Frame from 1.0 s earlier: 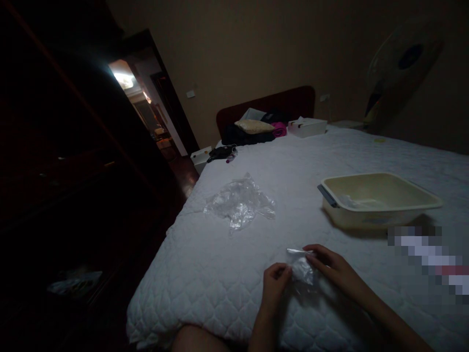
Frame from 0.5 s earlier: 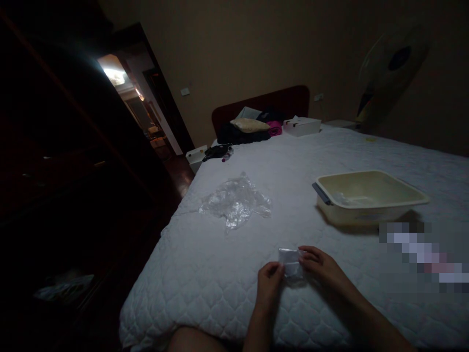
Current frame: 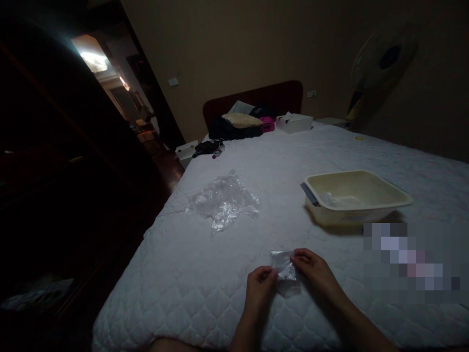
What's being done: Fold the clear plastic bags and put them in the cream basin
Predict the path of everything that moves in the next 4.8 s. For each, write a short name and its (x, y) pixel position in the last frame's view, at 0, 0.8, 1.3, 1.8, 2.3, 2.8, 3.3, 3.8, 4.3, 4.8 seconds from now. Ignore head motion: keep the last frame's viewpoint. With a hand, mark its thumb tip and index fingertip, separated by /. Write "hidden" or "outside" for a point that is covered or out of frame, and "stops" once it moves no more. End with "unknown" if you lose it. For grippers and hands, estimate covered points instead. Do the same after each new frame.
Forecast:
small folded clear plastic bag: (284, 269) (352, 190) (351, 200) (354, 200) (359, 202) hidden hidden hidden hidden hidden
clear plastic bag: hidden hidden hidden hidden (246, 206) (262, 238) (276, 271) (267, 279) (274, 279) (264, 278)
left hand: (279, 270)/(278, 272) (277, 246)/(278, 252) (276, 246)/(278, 252) (274, 245)/(277, 251) (257, 256)/(262, 254) (260, 264)/(260, 257) (272, 272)/(275, 274) (256, 270)/(260, 270) (258, 269)/(262, 270) (244, 265)/(255, 261)
right hand: (290, 255)/(292, 256) (355, 183)/(356, 181) (354, 194)/(348, 197) (340, 185)/(335, 186) (261, 225)/(254, 219) (277, 258)/(272, 257) (281, 262)/(279, 257) (271, 272)/(273, 275) (284, 255)/(284, 249) (278, 263)/(278, 264)

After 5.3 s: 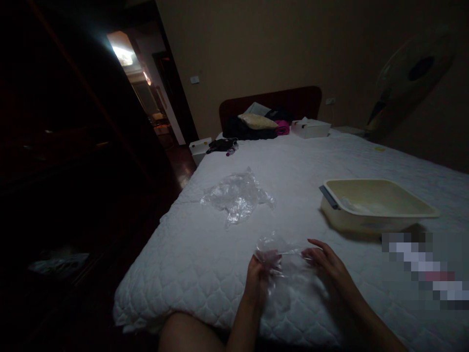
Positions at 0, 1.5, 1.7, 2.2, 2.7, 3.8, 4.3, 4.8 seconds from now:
clear plastic bag: (287, 272) (283, 278) (287, 277) (297, 272) (293, 262) (296, 258) (295, 251) (298, 251)
left hand: (271, 265)/(271, 252) (267, 256)/(268, 258) (259, 253)/(264, 257) (277, 279)/(269, 250) (264, 263)/(258, 246) (262, 266)/(266, 254) (261, 269)/(268, 263) (265, 267)/(269, 264)
right hand: (312, 249)/(309, 243) (299, 246)/(298, 230) (297, 248)/(295, 248) (304, 236)/(301, 236) (295, 223)/(293, 219) (324, 248)/(322, 242) (283, 274)/(272, 266) (286, 275)/(279, 269)

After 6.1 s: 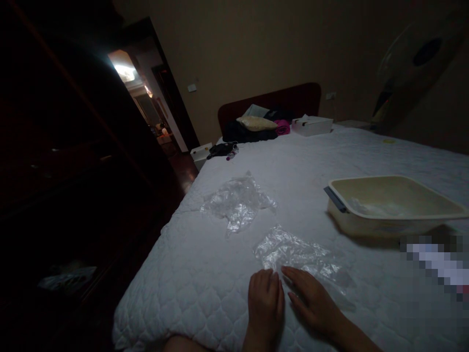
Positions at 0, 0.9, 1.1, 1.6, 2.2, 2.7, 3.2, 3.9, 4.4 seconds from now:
clear plastic bag: (300, 260) (302, 264) (303, 262) (304, 262) (306, 262) (304, 259) (300, 259) (305, 267) (308, 272)
left hand: (274, 285)/(279, 275) (283, 292)/(290, 284) (283, 296)/(293, 283) (291, 301)/(300, 289) (294, 298)/(299, 292) (295, 297)/(300, 291) (293, 295)/(297, 292) (306, 306)/(311, 296) (303, 304)/(308, 296)
right hand: (291, 294)/(283, 272) (328, 297)/(315, 284) (326, 303)/(310, 291) (322, 300)/(306, 289) (315, 288)/(308, 272) (310, 270)/(314, 266) (308, 264)/(309, 262) (346, 325)/(321, 309) (342, 322)/(321, 311)

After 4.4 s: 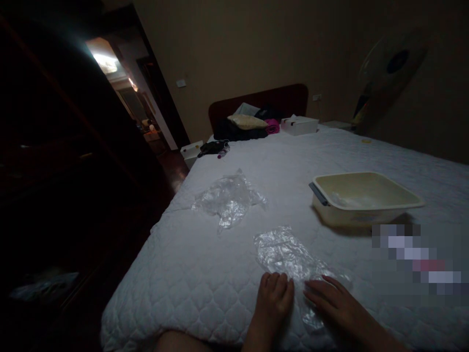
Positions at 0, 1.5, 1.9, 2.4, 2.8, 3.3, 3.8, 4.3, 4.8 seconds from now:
clear plastic bag: (295, 261) (283, 256) (285, 255) (284, 256) (281, 254) (283, 255) (283, 255) (281, 255) (276, 252)
left hand: (289, 290)/(294, 282) (289, 292)/(289, 284) (291, 296)/(294, 287) (294, 303)/(297, 288) (294, 302)/(296, 287) (294, 301)/(298, 287) (294, 301)/(298, 287) (294, 301)/(297, 288) (295, 305)/(293, 285)
right hand: (323, 303)/(305, 294) (316, 276)/(309, 266) (334, 292)/(318, 285) (321, 287)/(307, 277) (303, 272)/(300, 263) (314, 270)/(309, 263) (327, 276)/(312, 268) (305, 266)/(301, 259) (301, 264)/(292, 264)

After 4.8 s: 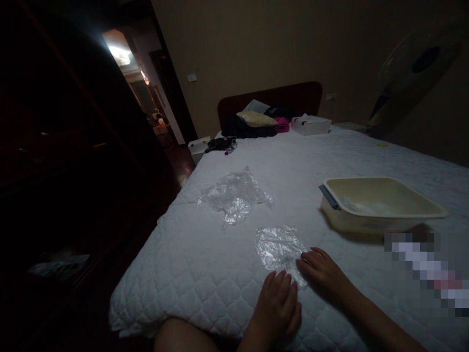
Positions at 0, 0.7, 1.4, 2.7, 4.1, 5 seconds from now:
clear plastic bag: (281, 252) (284, 257) (291, 265) (290, 264) (288, 281) (296, 280)
left hand: (298, 306)/(298, 286) (256, 240)/(257, 244) (258, 249)/(259, 247) (266, 254)/(263, 261) (267, 272)/(273, 267) (285, 305)/(287, 284)
right hand: (307, 266)/(297, 265) (299, 241)/(300, 245) (304, 243)/(300, 242) (308, 257)/(310, 262) (309, 280)/(290, 267) (304, 308)/(295, 291)

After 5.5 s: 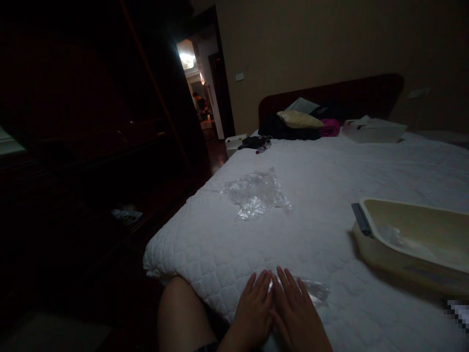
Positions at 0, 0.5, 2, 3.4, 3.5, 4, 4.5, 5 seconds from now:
clear plastic bag: (302, 290) (286, 287) (287, 286) (285, 262) (285, 263) (288, 265) (292, 267) (306, 273)
left hand: (273, 310)/(279, 285) (275, 309)/(280, 285) (283, 288)/(287, 280) (278, 268)/(278, 257) (277, 267)/(276, 255) (280, 277)/(289, 264) (282, 281)/(288, 265) (300, 270)/(296, 270)
right hand: (278, 308)/(276, 281) (295, 305)/(289, 277) (305, 298)/(293, 285) (296, 287)/(286, 271) (297, 285)/(286, 269) (298, 284)/(290, 269) (305, 284)/(296, 274) (322, 264)/(323, 253)

